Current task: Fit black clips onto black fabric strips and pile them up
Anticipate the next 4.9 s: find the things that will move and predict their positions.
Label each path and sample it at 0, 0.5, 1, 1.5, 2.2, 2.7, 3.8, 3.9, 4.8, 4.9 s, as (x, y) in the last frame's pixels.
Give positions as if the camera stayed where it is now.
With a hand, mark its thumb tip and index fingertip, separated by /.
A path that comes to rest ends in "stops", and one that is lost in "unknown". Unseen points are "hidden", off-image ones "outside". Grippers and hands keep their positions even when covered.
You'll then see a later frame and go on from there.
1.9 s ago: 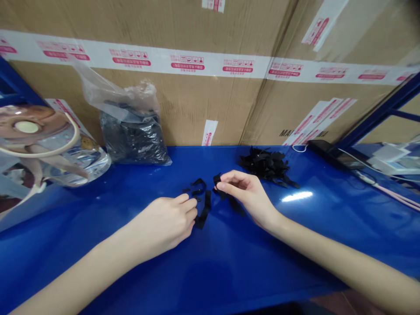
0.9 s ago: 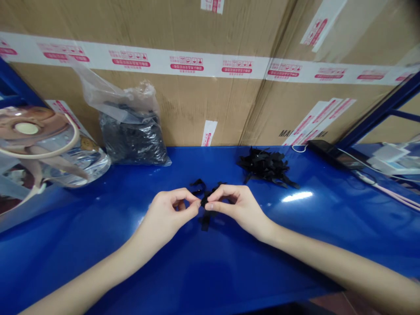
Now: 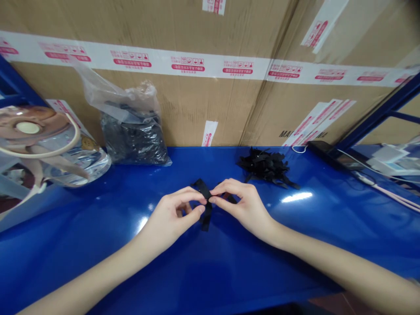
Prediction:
black fabric strip: (206, 195) (237, 163) (261, 160) hidden hidden hidden hidden hidden hidden hidden
black fabric strip: (207, 217) (207, 217) (205, 208) (187, 183) (196, 191) (202, 189) (213, 197) (212, 198) (227, 175) (227, 176)
left hand: (205, 207)/(209, 208) (199, 205)/(207, 198) (204, 210)/(206, 216) (188, 186)/(192, 180) (198, 196)/(202, 181) (201, 194)/(205, 179) (209, 206)/(218, 188) (209, 207)/(220, 188) (200, 214)/(194, 223) (199, 213)/(196, 221)
right hand: (212, 200)/(210, 199) (237, 163)/(238, 163) (267, 155)/(263, 156) (220, 187)/(218, 185) (204, 211)/(208, 213) (213, 199)/(207, 202) (212, 196)/(217, 181) (211, 196)/(215, 191) (221, 180)/(224, 181) (220, 183)/(222, 182)

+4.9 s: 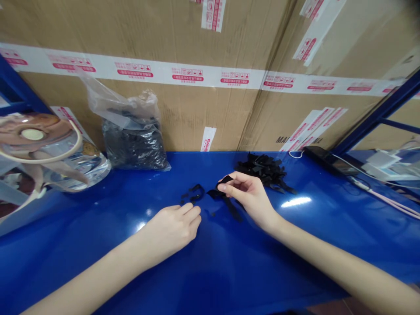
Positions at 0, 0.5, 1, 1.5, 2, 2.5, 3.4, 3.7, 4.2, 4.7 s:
black fabric strip: (222, 182) (206, 208) (211, 201) (228, 186) (266, 162) hidden hidden hidden hidden hidden
black fabric strip: (196, 192) (196, 192) (196, 192) (196, 192) (196, 192) (194, 192) (199, 198) (201, 201) (201, 204) (199, 205)
left hand: (197, 218)/(193, 226) (203, 203)/(203, 215) (203, 205)/(211, 202) (180, 181)/(185, 183) (197, 206)/(203, 199) (191, 195)/(193, 193) (200, 209)/(206, 189) (200, 211)/(209, 191) (203, 216)/(212, 195) (202, 216)/(212, 194)
right hand: (217, 189)/(219, 188) (206, 212)/(205, 212) (216, 199)/(208, 200) (234, 180)/(224, 183) (270, 158)/(268, 160) (244, 179)/(240, 181) (240, 194)/(237, 198) (243, 190)/(238, 196) (208, 205)/(215, 207) (205, 202)/(210, 200)

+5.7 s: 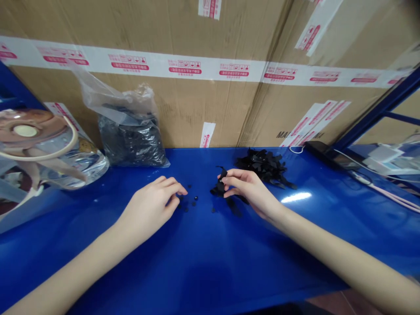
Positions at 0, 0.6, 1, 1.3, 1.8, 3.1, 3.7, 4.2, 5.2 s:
black fabric strip: (222, 178) (216, 185) (211, 196) (208, 199) (207, 205) (224, 174) (226, 171) (228, 166) hidden
black fabric strip: (216, 190) (216, 190) (216, 190) (216, 190) (216, 190) (216, 190) (217, 185) (191, 183) (186, 198)
left hand: (177, 194)/(186, 197) (178, 190)/(181, 185) (183, 194)/(183, 197) (183, 193)/(184, 195) (184, 195)/(184, 198) (202, 202)/(207, 195) (211, 191)/(212, 192) (193, 190)/(185, 195) (191, 196)/(193, 188)
right hand: (220, 180)/(219, 182) (215, 190)/(217, 189) (209, 200)/(212, 200) (205, 206)/(208, 206) (205, 212)/(205, 212) (220, 180)/(225, 183) (225, 178)/(232, 182) (231, 171)/(232, 173) (197, 211)/(190, 201)

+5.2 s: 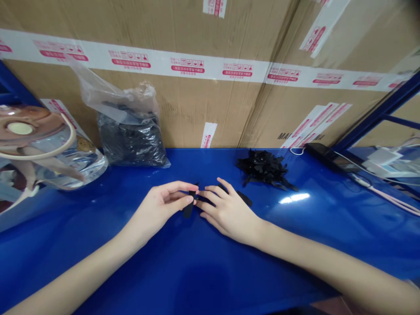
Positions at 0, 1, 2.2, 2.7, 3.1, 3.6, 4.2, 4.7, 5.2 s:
black fabric strip: (190, 201) (207, 194) (213, 200) (211, 200) (210, 198) (212, 192) (238, 170) (254, 161) hidden
black fabric strip: (231, 197) (231, 197) (231, 197) (231, 197) (231, 197) (231, 197) (231, 197) (235, 209) (199, 191)
small black clip: (196, 200) (209, 202) hidden hidden hidden hidden hidden hidden hidden
left hand: (195, 199)/(197, 191) (203, 212)/(217, 190) (191, 193)/(187, 199) (202, 201)/(203, 208) (208, 204)/(205, 210) (205, 198)/(207, 201) (228, 205)/(237, 198) (229, 200)/(227, 205) (200, 196)/(205, 195)
right hand: (201, 214)/(193, 204) (207, 207)/(216, 198) (211, 206)/(219, 204) (211, 211)/(218, 208) (209, 209)/(211, 206) (216, 198)/(215, 201) (236, 170)/(237, 167) (253, 158)/(249, 158) (264, 160)/(262, 164)

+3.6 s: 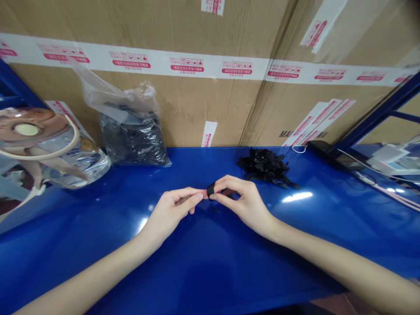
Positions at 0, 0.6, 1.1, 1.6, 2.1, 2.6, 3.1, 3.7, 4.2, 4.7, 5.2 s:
black fabric strip: (211, 190) (235, 168) (252, 158) hidden hidden hidden hidden hidden hidden hidden hidden
black fabric strip: hidden (236, 204) (234, 207) (198, 189) (193, 187) (198, 190) (206, 198) (208, 202) (209, 201) (207, 204) (204, 211)
left hand: (204, 195)/(207, 199) (228, 203)/(237, 195) (228, 198)/(226, 202) (199, 194)/(204, 193) (196, 194)/(199, 178) (201, 203)/(203, 181) (207, 214)/(212, 184) (205, 216)/(217, 191) (175, 193)/(178, 193) (180, 194)/(178, 197) (195, 199)/(195, 203)
right hand: (214, 196)/(214, 198) (234, 168)/(236, 165) (251, 156)/(248, 156) (264, 157)/(262, 162) (210, 202)/(205, 195) (212, 196)/(209, 196) (206, 198)/(210, 198) (209, 199)/(211, 199) (208, 197)/(217, 200) (204, 202)/(212, 202) (204, 209)/(208, 207)

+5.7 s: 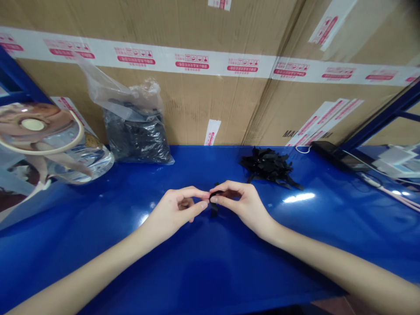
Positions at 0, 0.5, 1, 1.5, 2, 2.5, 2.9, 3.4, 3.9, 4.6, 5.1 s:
black fabric strip: (213, 199) (219, 191) (260, 155) hidden hidden hidden hidden hidden hidden hidden hidden
black fabric strip: hidden (228, 200) (228, 200) (228, 200) (228, 200) (228, 200) (222, 196) (199, 195) (211, 202) (216, 205) (212, 197)
short black fabric strip: hidden hidden (248, 196) (248, 196) (248, 196) (248, 196) (252, 197) (227, 206) stops
small black clip: (219, 209) (219, 209) (219, 209) (214, 208) (210, 208) (239, 166) (243, 190) (230, 181) (222, 195) (221, 190) (218, 191)
left hand: (209, 203)/(211, 202) (197, 193)/(203, 188) (191, 207)/(198, 199) (212, 217)/(219, 213) (212, 209)/(207, 208) (216, 199)/(234, 196) (217, 190)/(219, 195) (207, 190)/(206, 187) (211, 201)/(211, 183) (217, 207)/(211, 204) (211, 203)/(221, 185)
right hand: (212, 199)/(210, 197) (220, 187)/(220, 187) (263, 153)/(258, 152) (246, 163)/(243, 162) (214, 216)/(209, 213) (240, 166)/(240, 165) (246, 191)/(244, 196) (228, 183)/(228, 180) (223, 196)/(223, 195) (220, 192)/(224, 192) (219, 195)/(221, 189)

